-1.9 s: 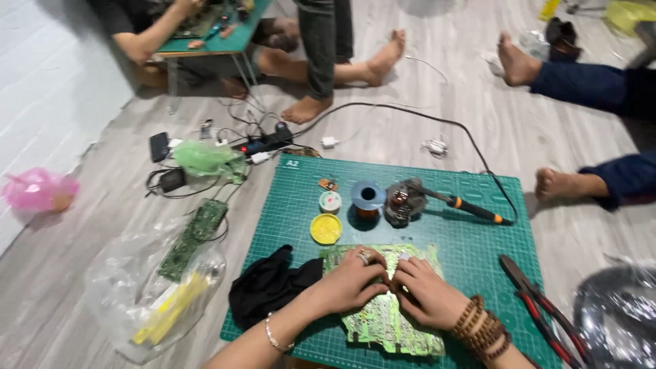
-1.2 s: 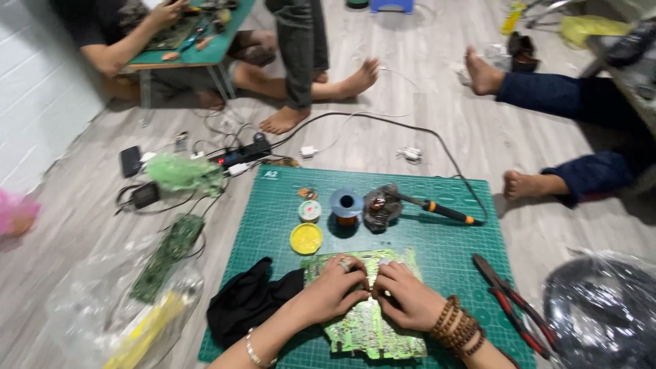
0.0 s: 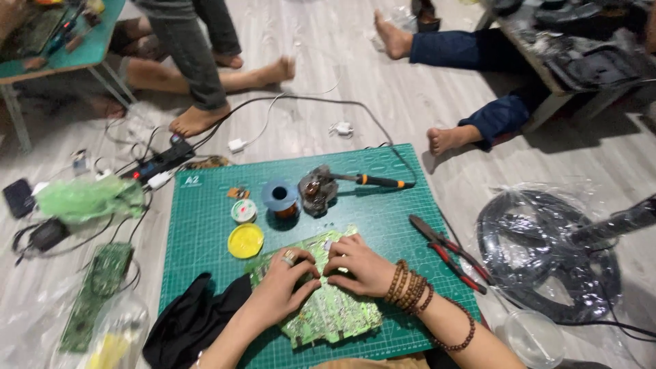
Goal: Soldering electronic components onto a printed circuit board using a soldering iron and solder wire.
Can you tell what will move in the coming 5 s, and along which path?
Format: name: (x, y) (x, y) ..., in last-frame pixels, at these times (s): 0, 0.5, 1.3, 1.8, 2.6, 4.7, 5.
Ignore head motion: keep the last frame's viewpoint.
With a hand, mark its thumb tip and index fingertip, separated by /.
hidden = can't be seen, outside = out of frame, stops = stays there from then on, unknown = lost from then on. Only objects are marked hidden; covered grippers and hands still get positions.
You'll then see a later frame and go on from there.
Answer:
small piece of thin wire: hidden (329, 282) (334, 291) (335, 295) stops
left hand: (318, 285)/(314, 280) (323, 285)/(319, 284) (324, 295)/(322, 294) stops
right hand: (329, 280)/(330, 275) (337, 282)/(338, 279) (344, 291)/(343, 288) stops

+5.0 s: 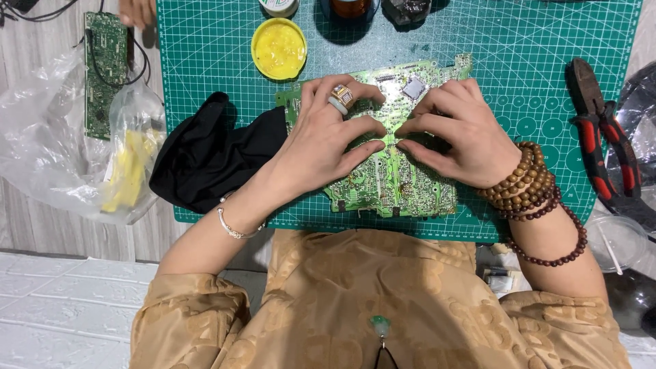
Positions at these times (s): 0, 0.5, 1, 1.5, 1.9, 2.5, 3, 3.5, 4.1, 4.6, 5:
left hand: (382, 142)/(379, 137) (382, 142)/(380, 138) (377, 135)/(377, 135) (376, 134)/(378, 133) (377, 133)/(378, 132) (380, 141)/(382, 139) (377, 144)/(385, 140) (377, 145)/(384, 138) (387, 134)/(388, 129) (387, 136)/(400, 133) (385, 135)/(397, 132)
right hand: (400, 139)/(402, 131) (401, 140)/(402, 131) (398, 143)/(398, 130) (392, 142)/(393, 130) (393, 140)/(393, 132) (400, 139)/(402, 137) (401, 147)/(401, 145) (393, 145)/(398, 142) (387, 144)/(398, 146) stops

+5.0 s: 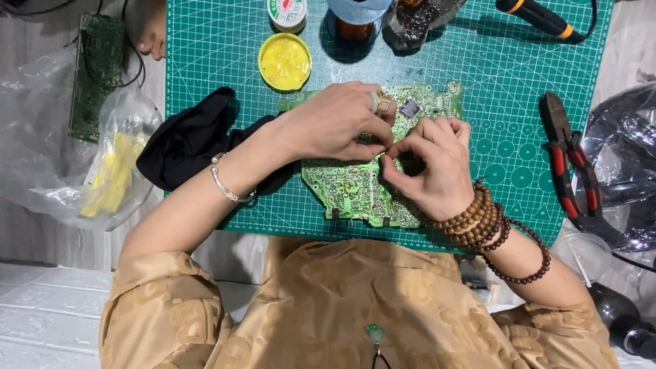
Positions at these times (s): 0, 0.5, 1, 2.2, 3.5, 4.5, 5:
small piece of thin wire: (383, 154) (386, 153) (388, 152) (395, 147) (391, 151) stops
left hand: (381, 145)/(392, 143) (382, 145)/(393, 141) (379, 142)/(387, 141) (386, 155)/(382, 142) (380, 151)/(382, 144) (383, 153)/(381, 141) (383, 153)/(377, 143)
right hand: (383, 154)/(394, 158) (384, 153)/(396, 156) (385, 155)/(395, 157) (404, 151)/(406, 145) (400, 152)/(402, 148) (390, 157)/(392, 146) (389, 157)/(393, 146)

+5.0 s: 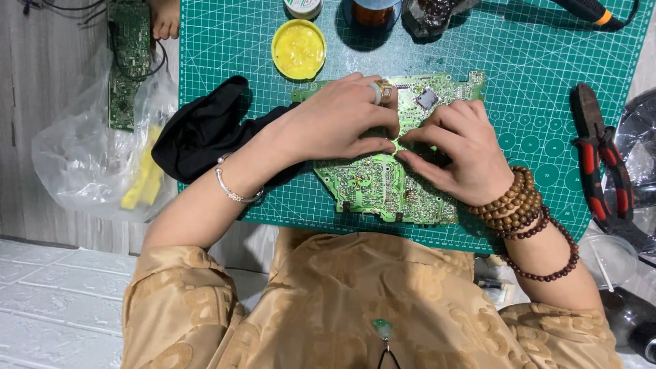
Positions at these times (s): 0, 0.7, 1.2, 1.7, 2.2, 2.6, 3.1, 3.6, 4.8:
right hand: (399, 150)/(403, 139) (409, 143)/(413, 138) (407, 146)/(410, 140) (409, 147)/(411, 142) (408, 145)/(409, 140) (408, 146)/(409, 139) (406, 144)/(408, 138) (409, 142)/(410, 137) (412, 142)/(413, 140)

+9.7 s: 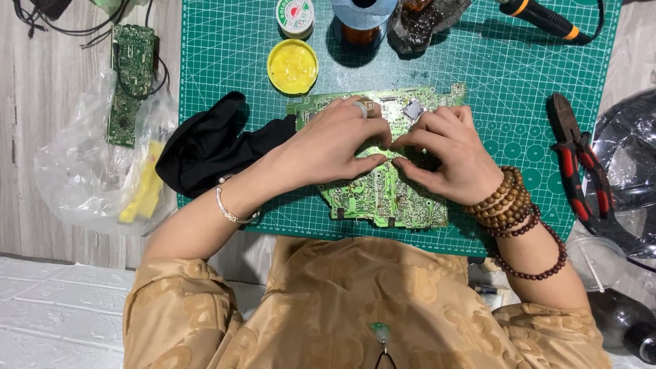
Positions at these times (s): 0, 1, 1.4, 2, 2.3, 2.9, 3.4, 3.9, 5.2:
left hand: (385, 156)/(385, 145) (384, 154)/(386, 149) (386, 151)/(391, 146) (385, 150)/(387, 143) (385, 149)/(387, 143) (383, 146)/(386, 143) (384, 149)/(387, 141) (388, 151)/(387, 141) (385, 142)/(385, 142)

